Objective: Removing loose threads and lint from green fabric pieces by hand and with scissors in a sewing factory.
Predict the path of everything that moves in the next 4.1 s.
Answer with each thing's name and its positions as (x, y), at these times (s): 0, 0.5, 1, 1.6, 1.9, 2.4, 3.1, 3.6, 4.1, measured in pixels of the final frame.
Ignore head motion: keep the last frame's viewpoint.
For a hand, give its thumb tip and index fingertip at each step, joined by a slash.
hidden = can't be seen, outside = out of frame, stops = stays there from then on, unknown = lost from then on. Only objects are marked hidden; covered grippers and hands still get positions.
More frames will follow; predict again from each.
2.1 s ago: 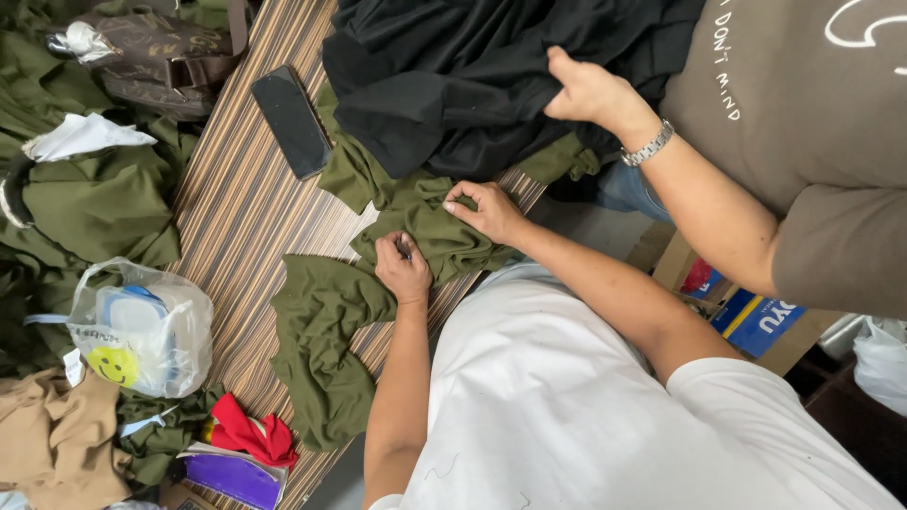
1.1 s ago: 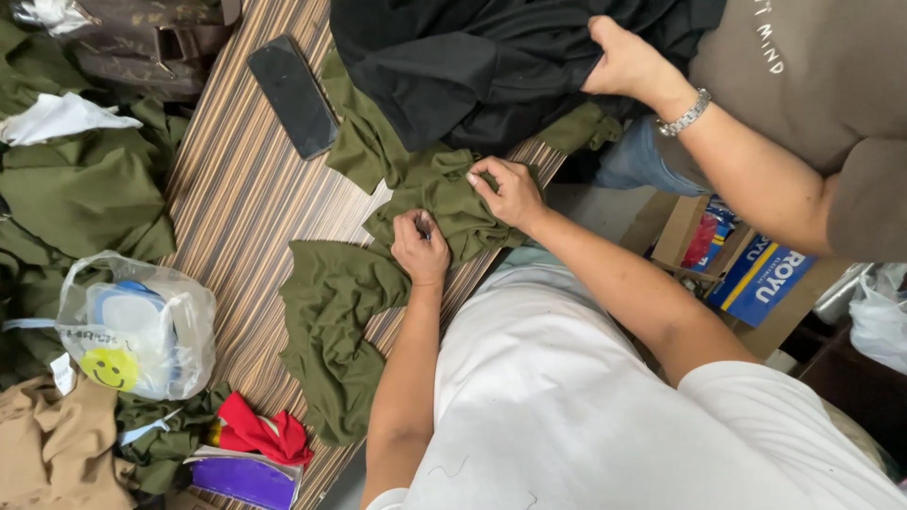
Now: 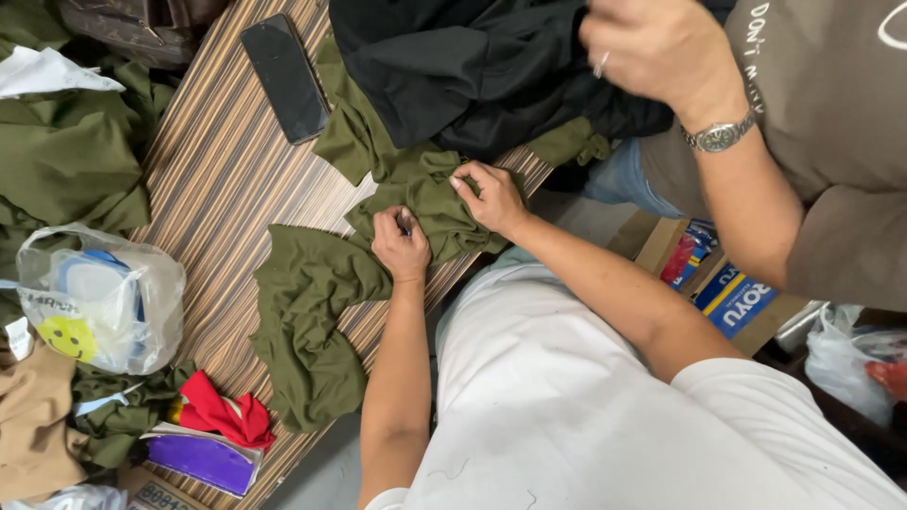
small blue thread snips: (402, 224) (398, 226) (397, 226) (397, 227) (397, 228) (397, 226) (397, 227) (375, 209) hidden
olive green fabric piece: (431, 201) (432, 206) (435, 205) (434, 207) (434, 208) (434, 206) (435, 208) (432, 218) (417, 222)
left hand: (403, 212)/(402, 212) (398, 214)/(397, 215) (397, 213)/(397, 216) (396, 215)/(397, 217) (396, 216)/(397, 218) (396, 216)/(396, 220) (395, 216)/(396, 220) (382, 199)/(384, 212) outside

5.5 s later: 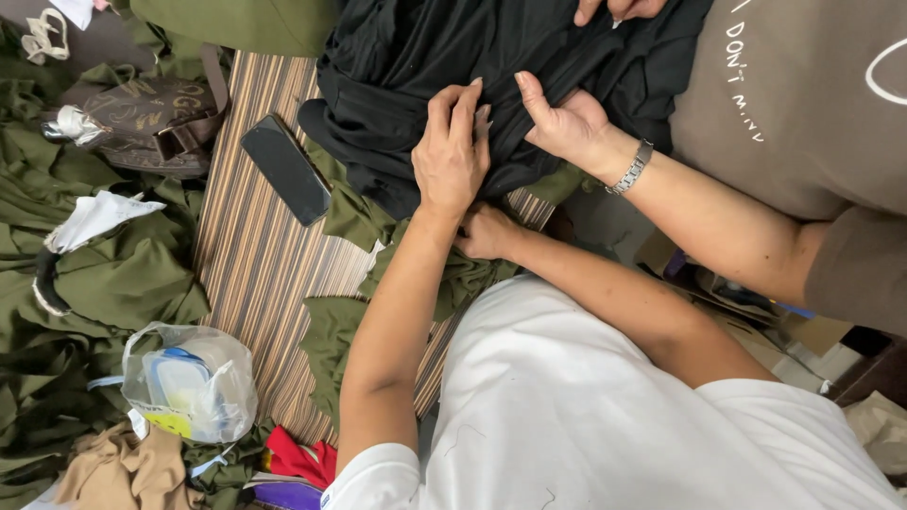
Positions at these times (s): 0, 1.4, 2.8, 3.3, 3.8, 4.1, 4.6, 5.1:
small blue thread snips: hidden hidden hidden (476, 111) (488, 118) (492, 107) (495, 112) (498, 117)
olive green fabric piece: (465, 275) (467, 275) (502, 255) stops
left hand: (479, 106)/(477, 84) (480, 106)/(478, 84) (468, 111)/(481, 128) (524, 86)/(511, 85) (528, 97)/(510, 69) (533, 83)/(521, 62) (538, 90)/(523, 68) (544, 96)/(526, 72)
right hand: (448, 233)/(461, 234) (459, 234)/(464, 232) (527, 39)/(533, 74) (535, 66)/(542, 79) (557, 61)/(577, 87) (564, 60)/(576, 84) (565, 82)/(577, 79) (565, 98)/(568, 92)

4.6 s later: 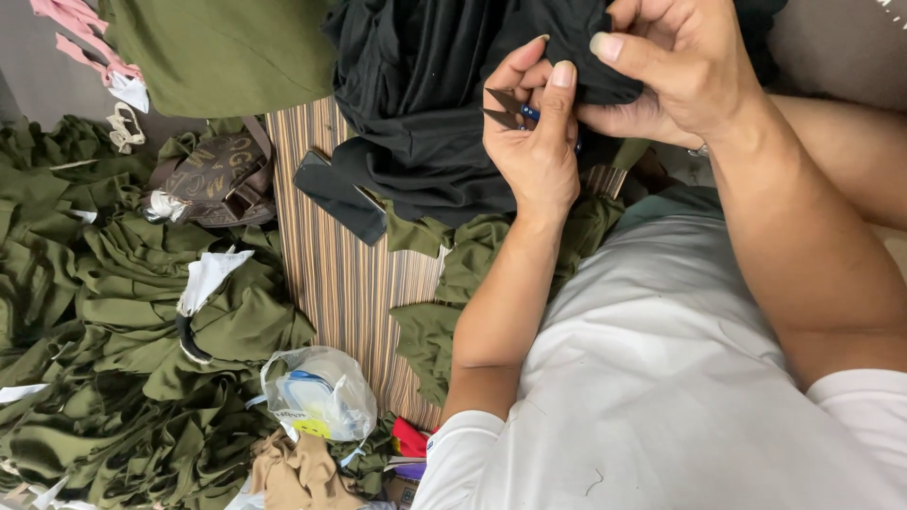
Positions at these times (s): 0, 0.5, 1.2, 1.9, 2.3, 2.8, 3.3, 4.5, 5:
small blue thread snips: (517, 111) (522, 115) (514, 99) (575, 103) (578, 96) (576, 91) (520, 155) (451, 35) (455, 26)
black garment: (485, 88) (490, 89) (494, 83) (495, 80) (495, 79) (493, 78) (478, 86) (519, 70) (515, 62)
left hand: (562, 72)/(539, 47) (571, 76)/(544, 51) (573, 62)/(539, 39) (585, 129)/(550, 76) (588, 113)/(552, 64) (585, 114)/(548, 65) (574, 122)/(524, 100) (494, 24)/(500, 38) (485, 3)/(476, 51)
right hand: (595, 46)/(610, 37) (599, 68)/(602, 59) (593, 60)/(588, 52) (594, 61)/(592, 31) (597, 61)/(616, 69) (592, 59)/(628, 77) (620, 39)/(587, 46) outside outside

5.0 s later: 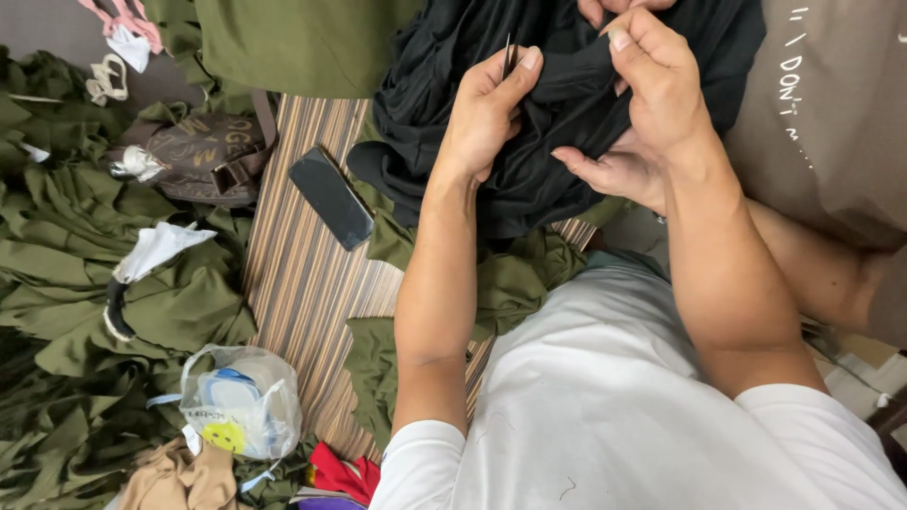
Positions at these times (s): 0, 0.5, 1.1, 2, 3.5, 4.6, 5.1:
small blue thread snips: (509, 65) (516, 59) (506, 55) (528, 124) (508, 239) (436, 324) (441, 334)
olive green fabric piece: (513, 278) (513, 278) (513, 278) (513, 278) (513, 278) (498, 275) (468, 314)
black garment: (546, 106) (567, 100) (547, 102) (552, 129) outside stops
left hand: (538, 54)/(519, 89) (544, 50)/(530, 85) (546, 46)/(551, 57) (544, 101)/(558, 80) (532, 214)/(516, 198) (436, 314)/(428, 317) (452, 327)/(443, 305)
right hand: (613, 37)/(614, 63) (595, 57)/(588, 48) (586, 46)/(582, 57) (610, 75)/(594, 71) (603, 132)/(632, 117) (548, 251)/(544, 236) (495, 314)/(483, 276)

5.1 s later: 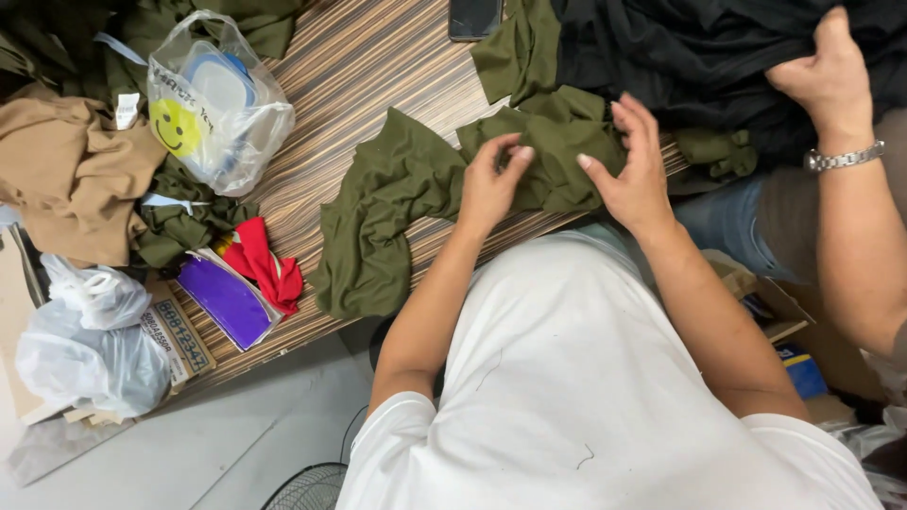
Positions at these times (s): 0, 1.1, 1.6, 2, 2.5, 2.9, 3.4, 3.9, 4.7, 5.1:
small blue thread snips: (500, 160) hidden hidden (549, 131) (468, 103) (545, 145) (527, 118) (514, 110) (407, 110) (407, 110)
olive green fabric piece: (553, 147) (570, 164) (572, 162) (602, 147) (565, 151) (586, 154) (569, 159) (559, 165) (607, 151) (652, 152)
left hand: (525, 152)/(518, 138) outside (685, 54)/outside (577, 129)/(570, 116) (496, 95)/(472, 119) (579, 145)/(568, 123) (553, 124)/(551, 124) (538, 108)/(532, 113) (579, 172)/(597, 130) (571, 213)/(548, 214)
right hand: (586, 156)/(611, 108) (653, 91)/(636, 82) (679, 90)/(665, 65) (556, 177)/(590, 130) (602, 158)/(602, 162) (606, 139)/(595, 140) (591, 156)/(584, 150) (595, 162)/(586, 162) (584, 178)/(579, 175) (566, 215)/(571, 221)

